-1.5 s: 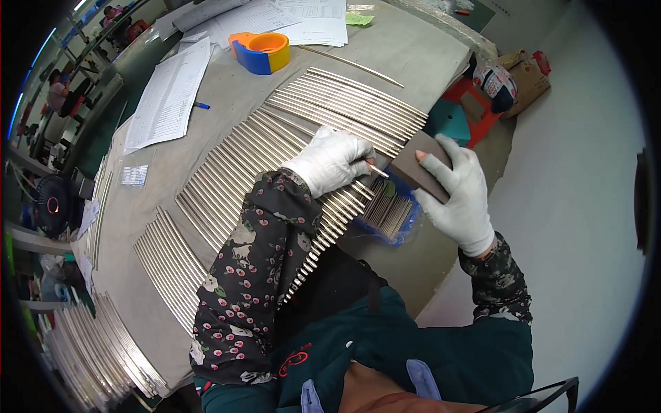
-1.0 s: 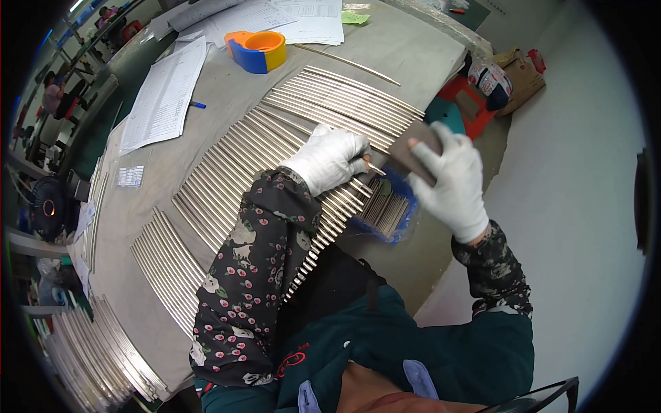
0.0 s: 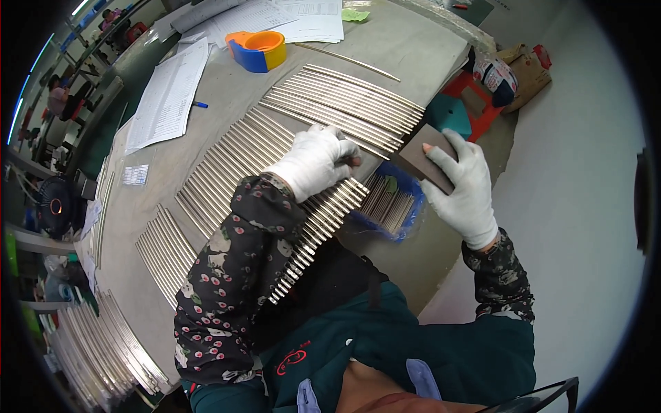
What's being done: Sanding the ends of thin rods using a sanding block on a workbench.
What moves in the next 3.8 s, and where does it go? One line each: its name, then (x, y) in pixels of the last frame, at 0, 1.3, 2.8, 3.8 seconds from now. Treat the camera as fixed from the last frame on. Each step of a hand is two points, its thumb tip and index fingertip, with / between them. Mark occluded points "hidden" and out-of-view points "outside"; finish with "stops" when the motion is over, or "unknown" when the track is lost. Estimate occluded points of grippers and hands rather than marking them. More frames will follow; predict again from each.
brown sanding block: (428, 158) (402, 168) (437, 151) (437, 146)
left hand: (346, 175)/(352, 163) (364, 174)/(360, 169) (368, 179)/(366, 176) (365, 177)/(363, 171)
right hand: (429, 183)/(431, 149) (409, 200)/(403, 168) (429, 186)/(430, 152) (432, 172)/(437, 138)

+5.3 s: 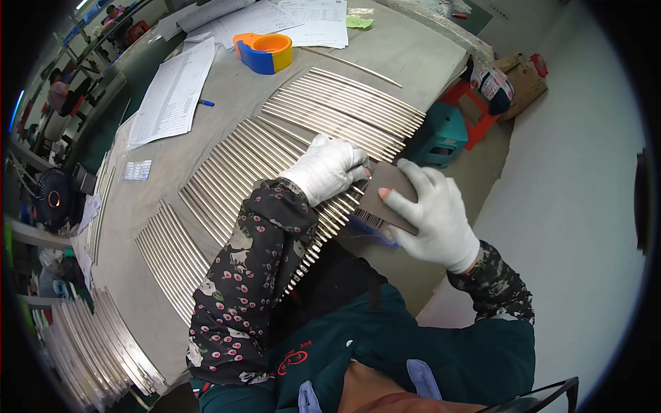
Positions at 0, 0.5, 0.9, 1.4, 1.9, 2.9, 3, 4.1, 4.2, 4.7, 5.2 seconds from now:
brown sanding block: (390, 195) (423, 161) (430, 157) (431, 166) (403, 172) (387, 188) (424, 154) (385, 185) (412, 158) (415, 162) (427, 168)
thin metal rod: hidden hidden (308, 156) (304, 157) (313, 152) (313, 150) (316, 149) (310, 151) (309, 151) (311, 151) (311, 142)
left hand: (369, 175)/(361, 172) (367, 178)/(362, 173) (361, 169)/(361, 161) (338, 196)/(342, 181) (357, 182)/(356, 178) (357, 181)/(354, 175) (357, 182)/(354, 174) (351, 184)/(347, 177) (352, 185)/(348, 178) (358, 180)/(353, 175) (332, 200)/(334, 182)
right hand: (407, 207)/(401, 176) (421, 190)/(422, 156) (431, 182)/(435, 145) (429, 193)/(435, 157) (403, 204)/(401, 172) (401, 212)/(394, 177) (418, 187)/(418, 153) (393, 213)/(390, 180) (406, 190)/(407, 157) (411, 196)/(408, 162) (426, 194)/(430, 160)

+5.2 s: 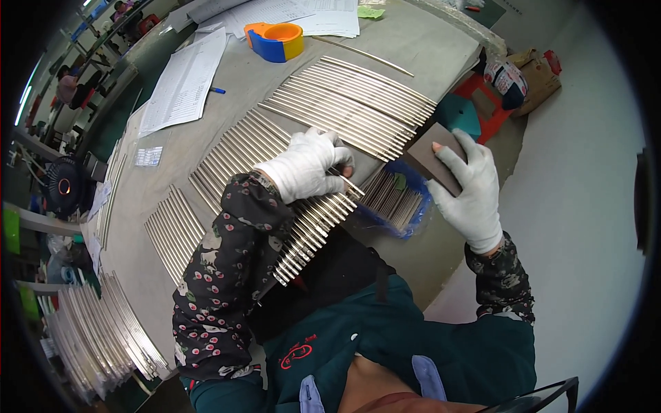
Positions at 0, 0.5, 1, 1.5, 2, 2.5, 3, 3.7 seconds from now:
brown sanding block: (436, 157) (401, 181) (421, 153) (427, 150) (427, 164) (410, 158) (430, 143) (425, 164)
thin metal rod: (307, 150) (311, 139) (315, 143) (318, 134) stops
thin metal rod: hidden hidden (305, 151) (305, 151) (309, 147) (310, 148) (312, 144) (313, 137)
left hand: (340, 188)/(343, 170) (359, 176)/(355, 167) (361, 175)/(356, 168) (357, 157)/(357, 147) (348, 186)/(351, 171) (353, 179)/(350, 170) (357, 177)/(354, 168) (346, 192)/(344, 180)
right hand: (435, 184)/(439, 149) (405, 212)/(403, 176) (416, 180)/(415, 147) (426, 177)/(429, 141) (425, 192)/(429, 155) (404, 192)/(402, 158) (423, 169)/(425, 136) (423, 192)/(428, 156)

